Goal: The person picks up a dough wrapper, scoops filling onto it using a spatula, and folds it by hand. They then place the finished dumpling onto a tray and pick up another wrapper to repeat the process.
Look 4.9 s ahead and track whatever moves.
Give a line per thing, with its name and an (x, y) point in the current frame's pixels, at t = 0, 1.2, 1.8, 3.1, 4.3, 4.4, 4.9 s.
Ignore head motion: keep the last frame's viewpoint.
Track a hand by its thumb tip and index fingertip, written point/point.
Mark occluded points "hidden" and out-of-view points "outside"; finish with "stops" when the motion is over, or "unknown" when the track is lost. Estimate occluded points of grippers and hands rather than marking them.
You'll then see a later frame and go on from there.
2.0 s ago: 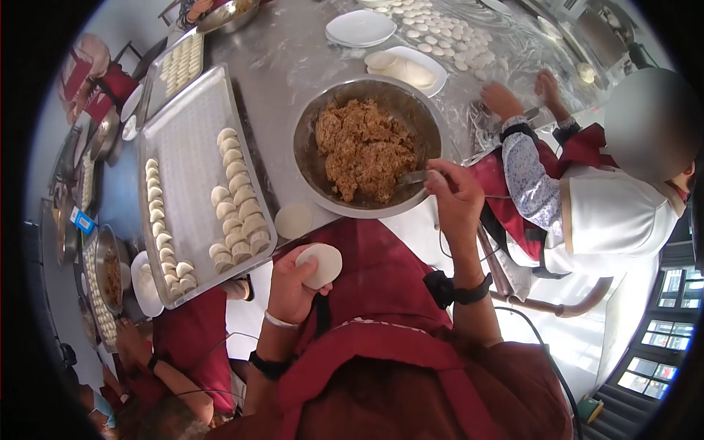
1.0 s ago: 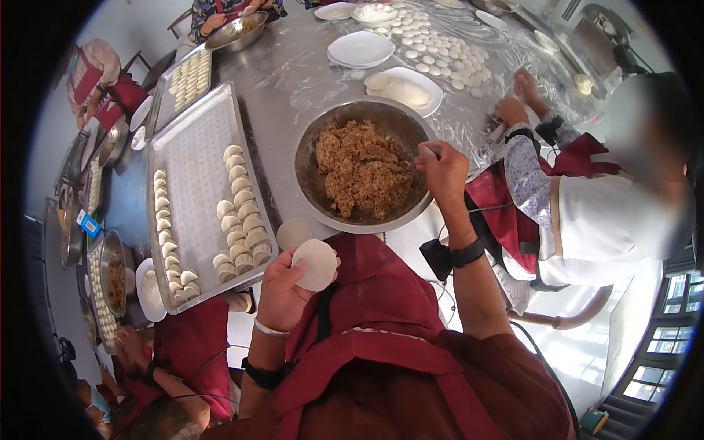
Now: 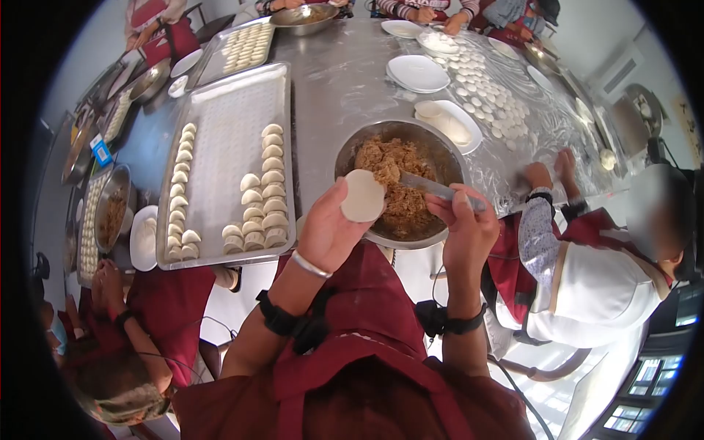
round dough wrapper (dumpling): (362, 196) (340, 207) (340, 211) (355, 221) (346, 233) (346, 233) (350, 239)
flat metal spatula: (438, 190) (366, 225) (417, 213) (400, 220) (399, 225) (401, 221) (387, 232)
left hand: (342, 178)/(368, 174) (318, 199)/(344, 188) (321, 206)/(342, 192) (336, 211)/(360, 201) (317, 214)/(351, 214) (316, 214)/(351, 214) (322, 218)/(355, 219)
right hand: (461, 193)/(452, 187) (393, 243)/(390, 233) (434, 218)/(433, 209) (436, 227)/(428, 219) (444, 216)/(433, 210) (447, 213)/(437, 207) (426, 220)/(416, 216)

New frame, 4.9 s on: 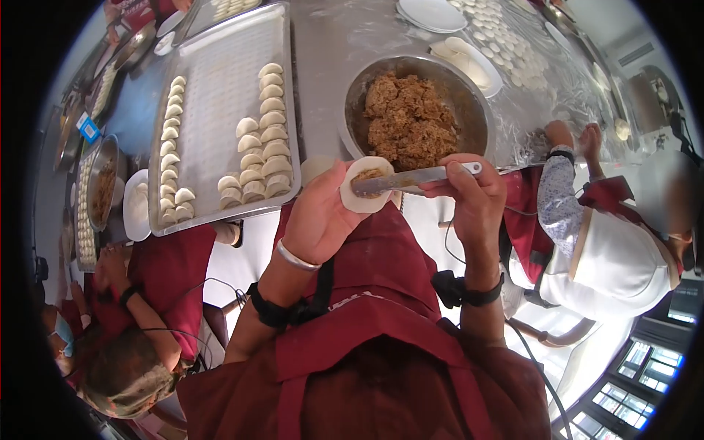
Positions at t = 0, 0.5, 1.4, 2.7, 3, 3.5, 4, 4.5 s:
round dough wrapper (dumpling): (366, 185) (373, 179) (361, 176) (319, 168) (312, 171) (309, 168) (274, 169) (240, 205)
flat metal spatula: (416, 177) (467, 174) (467, 178) (430, 174) (391, 176) (341, 185) (248, 208) (365, 177)
left hand: (333, 160)/(372, 161) (343, 158)/(384, 158) (372, 194)/(369, 154) (331, 180)/(310, 149) (322, 180)/(300, 148) (315, 181)/(296, 147) (277, 182)/(259, 152) (257, 220)/(244, 186)
right hand: (456, 164)/(445, 159) (468, 174)/(475, 163) (384, 180)/(388, 160) (478, 193)/(476, 173) (424, 187)/(422, 169) (365, 200)/(364, 185) (292, 251)/(278, 235) (443, 182)/(430, 166)

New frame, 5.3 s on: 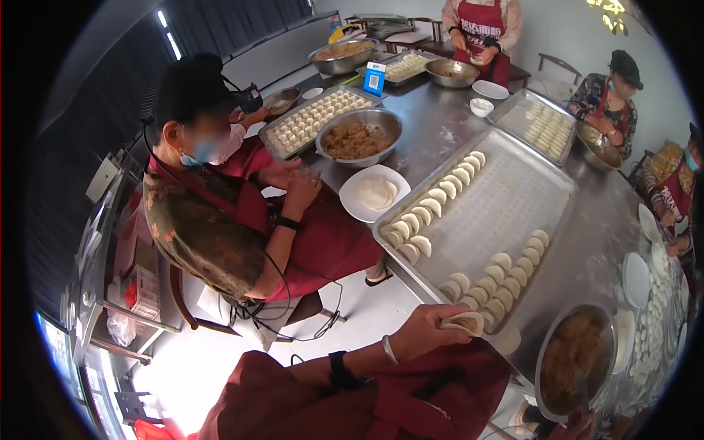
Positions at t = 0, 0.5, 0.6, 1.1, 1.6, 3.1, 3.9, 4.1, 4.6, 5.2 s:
round dough wrapper (dumpling): (463, 323) (462, 320) (463, 321) (468, 330) (473, 369) (535, 386) (528, 382) (526, 381) (517, 387) (512, 393)
flat metal spatula: (583, 396) (582, 386) (583, 385) (580, 405) (576, 425) hidden (555, 416) stops
left hand: (464, 337)/(475, 313) (464, 334)/(475, 311) (464, 334)/(475, 310) (469, 343)/(480, 318) (479, 378)/(491, 362) (534, 390)/(543, 371) (522, 389)/(534, 368) (520, 388)/(532, 366) (513, 394)/(523, 374) (511, 399)/(524, 381)
right hand: (593, 413)/(586, 411) (596, 403)/(588, 400) (596, 402)/(588, 400) (598, 406)/(591, 403) outside/(580, 435) (548, 426)/(564, 422) (523, 394)/(541, 381) (521, 391)/(535, 382) (517, 398)/(532, 391) (516, 399)/(525, 395)

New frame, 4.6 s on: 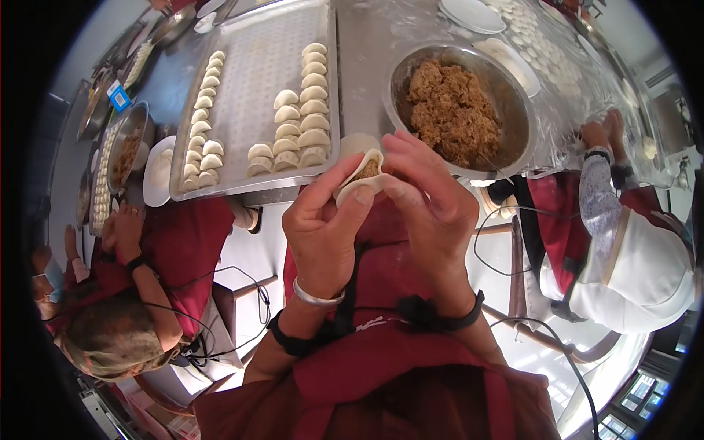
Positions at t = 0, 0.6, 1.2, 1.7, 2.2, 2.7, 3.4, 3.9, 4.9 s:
round dough wrapper (dumpling): (364, 175) (365, 187) (368, 193) (368, 200) (384, 194) (374, 196) (370, 212) (371, 224) (367, 222)
left hand: (366, 187)/(357, 156) (372, 195)/(367, 161) (371, 202)/(372, 168) (364, 206)/(374, 173) (378, 213)/(382, 171) (381, 210)/(376, 163) (382, 223)/(384, 175) (386, 223)/(378, 166) (378, 233)/(379, 193)
right hand: (384, 187)/(391, 161) (381, 190)/(383, 174) (379, 201)/(385, 175) (376, 208)/(379, 193) (394, 196)/(395, 180) (385, 201)/(388, 187) (379, 223)/(380, 205) (374, 230)/(374, 214) (361, 240)/(362, 221)

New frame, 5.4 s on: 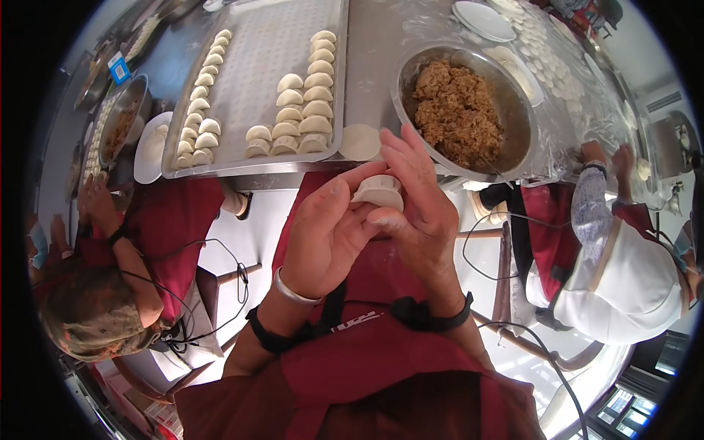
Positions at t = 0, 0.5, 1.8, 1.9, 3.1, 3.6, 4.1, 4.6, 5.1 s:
round dough wrapper (dumpling): (380, 194) (387, 196) (379, 214) (375, 223) (390, 214) (385, 222) (371, 203) (370, 197) (375, 188)
left hand: (342, 185)/(381, 163) (371, 198)/(389, 157) (336, 169)/(401, 181) (342, 171)/(404, 184) (353, 184)/(401, 190) (346, 184)/(398, 195) (340, 179)/(385, 172) (346, 170)/(389, 166) (340, 159)/(393, 159)
right hand: (371, 197)/(373, 168) (378, 198)/(391, 150) (378, 223)/(377, 202) (380, 228)/(376, 206) (386, 206)/(386, 193) (377, 213)/(373, 197) (373, 204)/(369, 189) (363, 202)/(366, 168) (362, 193)/(379, 155)

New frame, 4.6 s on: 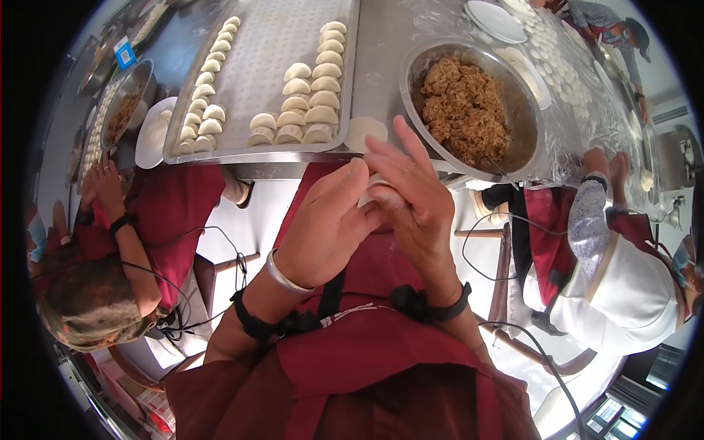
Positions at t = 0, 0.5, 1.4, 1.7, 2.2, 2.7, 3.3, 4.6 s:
round dough wrapper (dumpling): (376, 190) (382, 181) (350, 168) (258, 102) (268, 103) stops
round dough wrapper: (365, 134) (365, 134) (365, 134) (365, 134) (365, 134) (365, 134) (361, 144) (411, 193)
left hand: (353, 162)/(397, 160) (348, 151)/(401, 153) (343, 165)/(365, 149) (262, 105)/(270, 88) (271, 104)/(277, 97) (267, 106)/(277, 96) (335, 181)/(349, 182) (409, 179)/(420, 180)
right hand: (369, 196)/(373, 161) (368, 187)/(386, 148) (397, 174)/(407, 142) (414, 181)/(413, 163) (417, 187)/(414, 169) (396, 179)/(405, 156) (366, 160)/(362, 140) (505, 163)/(510, 155)

